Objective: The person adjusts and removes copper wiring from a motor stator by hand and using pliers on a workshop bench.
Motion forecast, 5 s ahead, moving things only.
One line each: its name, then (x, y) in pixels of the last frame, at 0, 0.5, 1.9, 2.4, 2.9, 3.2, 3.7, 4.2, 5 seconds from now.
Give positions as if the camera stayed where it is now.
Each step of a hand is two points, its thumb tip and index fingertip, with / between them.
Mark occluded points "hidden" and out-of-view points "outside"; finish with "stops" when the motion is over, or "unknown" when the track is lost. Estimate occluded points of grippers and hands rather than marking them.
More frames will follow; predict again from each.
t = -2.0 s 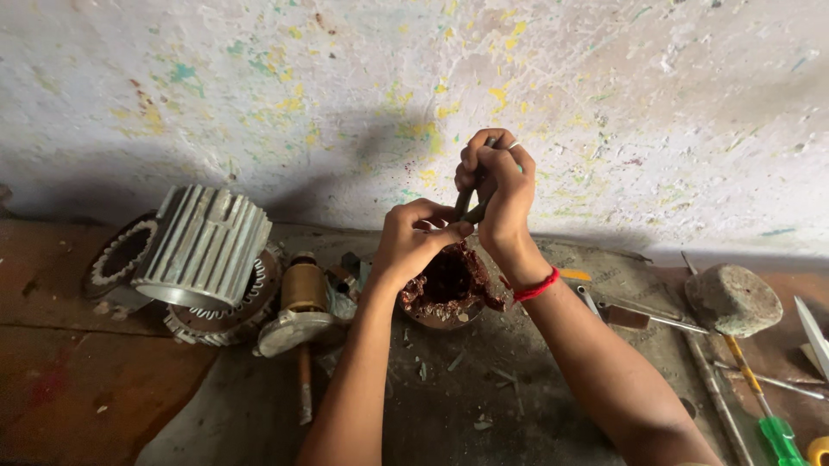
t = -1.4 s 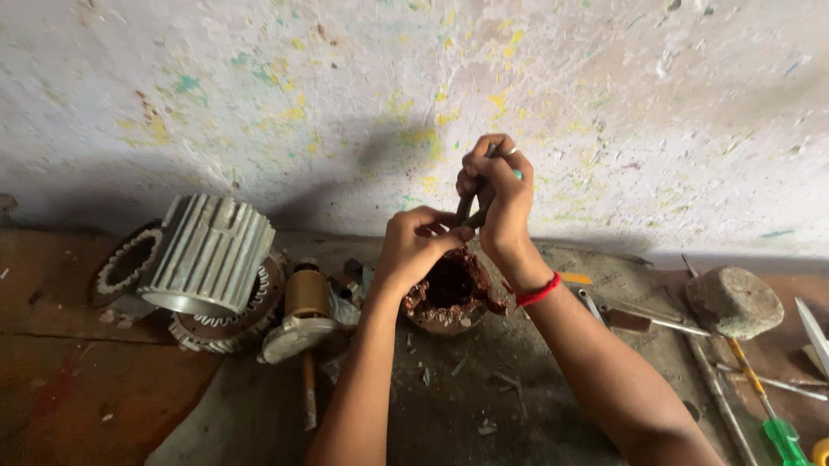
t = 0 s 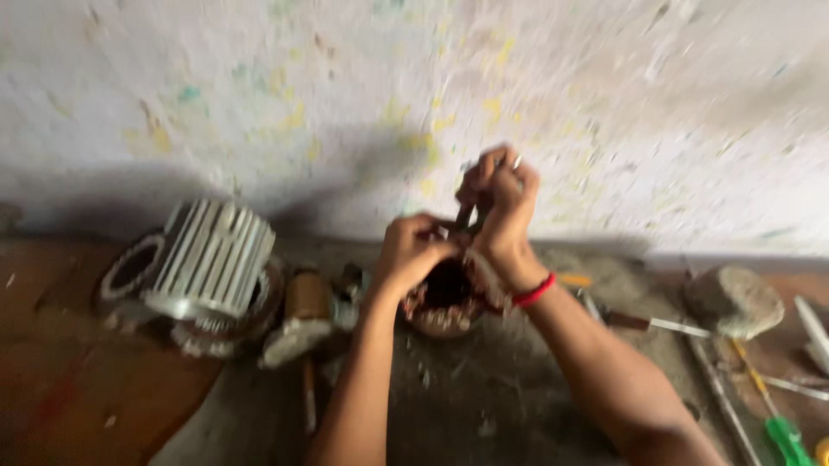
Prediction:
left hand: (460, 247)/(458, 228) (458, 236)/(456, 227) (451, 221)/(452, 221) (455, 225)/(454, 221) (444, 222)/(446, 219) (453, 225)/(454, 220) (470, 240)/(462, 220) stops
right hand: (493, 175)/(490, 181) (475, 186)/(445, 135) (464, 193)/(458, 151) (474, 193)/(470, 163) (460, 200)/(445, 140) (467, 197)/(465, 164) (457, 187)/(448, 159) (463, 192)/(460, 166) (468, 194)/(466, 177)

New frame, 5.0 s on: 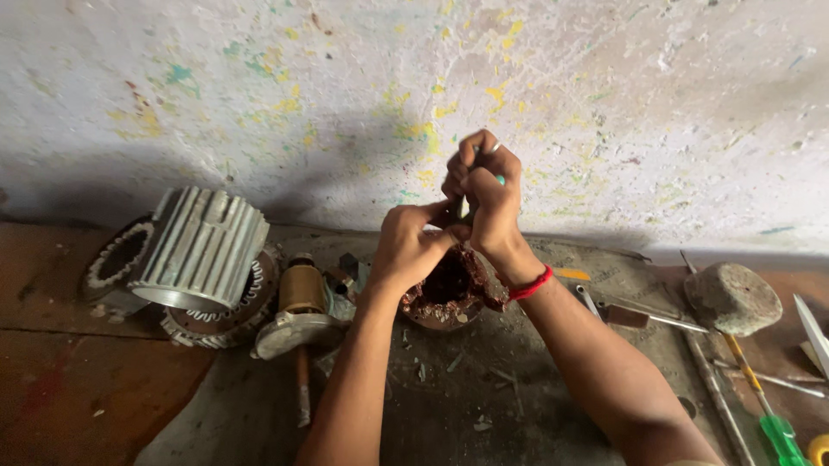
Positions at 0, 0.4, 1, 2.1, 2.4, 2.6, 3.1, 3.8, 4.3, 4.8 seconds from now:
green-handled pliers: (460, 208) (457, 206) (459, 212) (527, 211) (545, 257) (526, 280) stops
left hand: (465, 230)/(460, 206) (465, 233)/(459, 221) (470, 243)/(462, 224) (413, 219)/(412, 202) (438, 239)/(439, 220) (428, 240)/(436, 213) (431, 239)/(432, 217) (411, 223)/(420, 202) (445, 239)/(445, 229) (437, 233)/(444, 229)
right hand: (471, 185)/(469, 167) (454, 175)/(455, 136) (462, 146)/(488, 178) (508, 168)/(481, 144) (503, 231)/(497, 232) (488, 250)/(481, 240) (451, 223)/(442, 218) (450, 241)/(441, 231) (462, 232)/(452, 225) (462, 236)/(449, 225)

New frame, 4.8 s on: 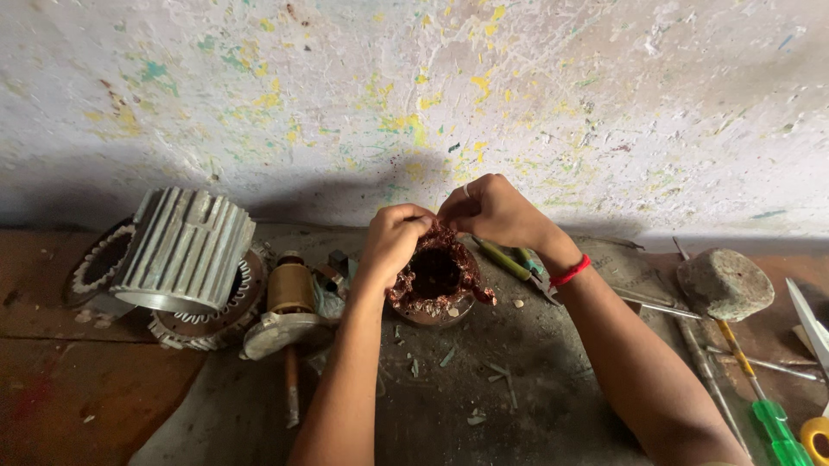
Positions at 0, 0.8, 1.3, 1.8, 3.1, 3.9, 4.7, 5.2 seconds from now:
left hand: (429, 226)/(436, 221) (434, 229)/(426, 201) (413, 215)/(414, 201) (432, 229)/(437, 222) (431, 225)/(434, 220) (412, 222)/(416, 221) (414, 225)/(414, 204) (421, 229)/(421, 207)

